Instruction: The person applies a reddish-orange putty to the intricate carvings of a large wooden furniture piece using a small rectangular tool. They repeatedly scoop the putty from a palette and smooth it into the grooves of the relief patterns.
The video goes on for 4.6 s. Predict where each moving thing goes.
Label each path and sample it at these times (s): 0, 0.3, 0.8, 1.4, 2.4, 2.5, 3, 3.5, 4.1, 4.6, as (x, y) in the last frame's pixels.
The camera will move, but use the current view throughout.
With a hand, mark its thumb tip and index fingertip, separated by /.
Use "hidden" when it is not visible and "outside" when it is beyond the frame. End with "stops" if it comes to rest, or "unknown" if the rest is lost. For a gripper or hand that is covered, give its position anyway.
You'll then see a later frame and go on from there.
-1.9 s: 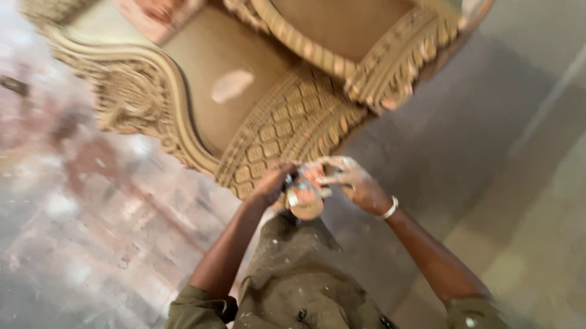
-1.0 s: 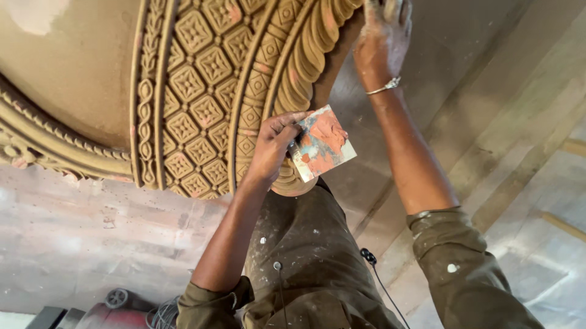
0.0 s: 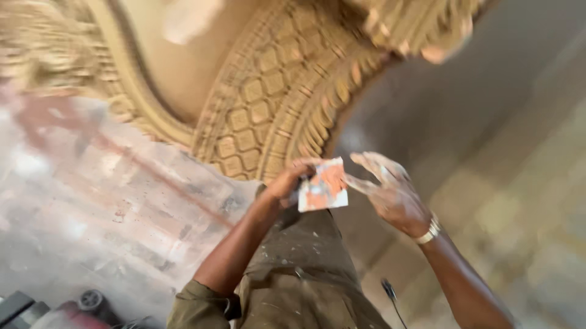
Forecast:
small rectangular metal putty scraper: (322, 186) (313, 193) (197, 224) (19, 245) outside outside outside outside outside outside
left hand: (314, 172)/(330, 164) (299, 180)/(317, 169) (175, 217)/(196, 195) outside outside outside outside outside outside outside
right hand: (375, 190)/(347, 174) (341, 204)/(317, 182) (214, 253)/(172, 237) outside outside outside outside outside outside outside

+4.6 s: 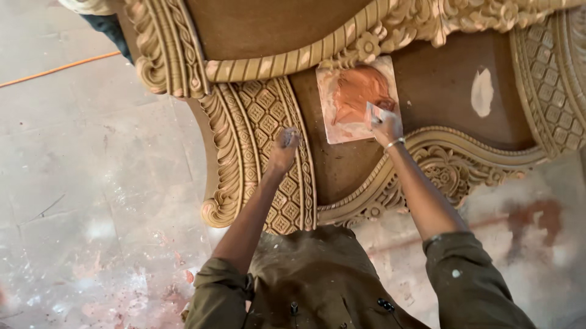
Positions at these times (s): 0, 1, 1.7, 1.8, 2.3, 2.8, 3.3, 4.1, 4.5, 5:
small rectangular metal putty scraper: (376, 114) (360, 108) (365, 110) (350, 123) (363, 108) (352, 123) (360, 110) (344, 117) (347, 127) (340, 110)
left hand: (296, 137)/(298, 134) (326, 159)/(323, 151) (318, 153)/(317, 147) (318, 152)/(317, 147) (301, 146)/(299, 139) (319, 156)/(319, 145) (308, 153)/(309, 148) (311, 163)/(310, 160) (307, 161)/(307, 157) (308, 160)/(311, 159)
right hand: (369, 117)/(370, 118) (345, 111)/(345, 107) (359, 119)/(357, 109) (345, 125)/(344, 120) (350, 122)/(350, 114) (345, 128)/(345, 122) (348, 124)/(350, 117) (338, 120)/(342, 118) (341, 139)/(342, 131) (338, 120)/(338, 115)

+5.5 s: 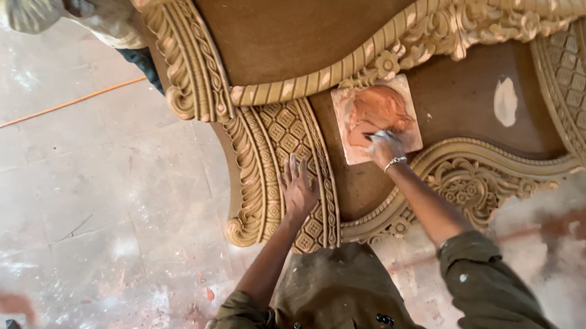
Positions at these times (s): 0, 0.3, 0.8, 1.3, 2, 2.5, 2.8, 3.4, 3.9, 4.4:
small rectangular metal putty scraper: (377, 137) (364, 126) (369, 148) (367, 130) (371, 141) (375, 134) (381, 139) (375, 124) (358, 148) (371, 142)
left hand: (318, 182)/(305, 162) (317, 183)/(303, 161) (317, 187)/(304, 166) (321, 185)/(307, 169) (320, 181)/(317, 183) (318, 186)/(316, 192) (250, 178)/(246, 179) (279, 185)/(271, 174) (307, 184)/(304, 175) (312, 192)/(310, 185)
right hand: (368, 150)/(373, 147) (360, 135)/(357, 129) (363, 155)/(362, 145) (360, 137)/(360, 130) (365, 147)/(365, 140) (369, 144)/(368, 132) (373, 147)/(374, 142) (368, 139)/(366, 129) (364, 141)/(365, 138) (368, 153)/(365, 139)

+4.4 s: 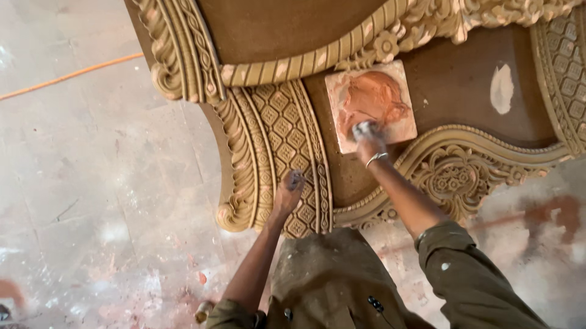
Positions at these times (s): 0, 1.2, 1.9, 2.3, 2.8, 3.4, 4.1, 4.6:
small rectangular metal putty scraper: (363, 130) (308, 203) (172, 180) (177, 179) (173, 170) (183, 182) (185, 194) (184, 200)
left hand: (303, 179)/(301, 172) (287, 212)/(291, 202) (158, 183)/(165, 174) (166, 179)/(171, 173) (163, 170)/(169, 163) (172, 182)/(177, 176) (175, 194)/(180, 188) (173, 200)/(179, 193)
right hand: (359, 140)/(358, 126) (360, 195)/(346, 186) (204, 156)/(189, 147) (230, 110)/(211, 104) (231, 127)/(219, 124) (224, 117)/(211, 112) (232, 162)/(219, 149) (229, 154)/(221, 148)

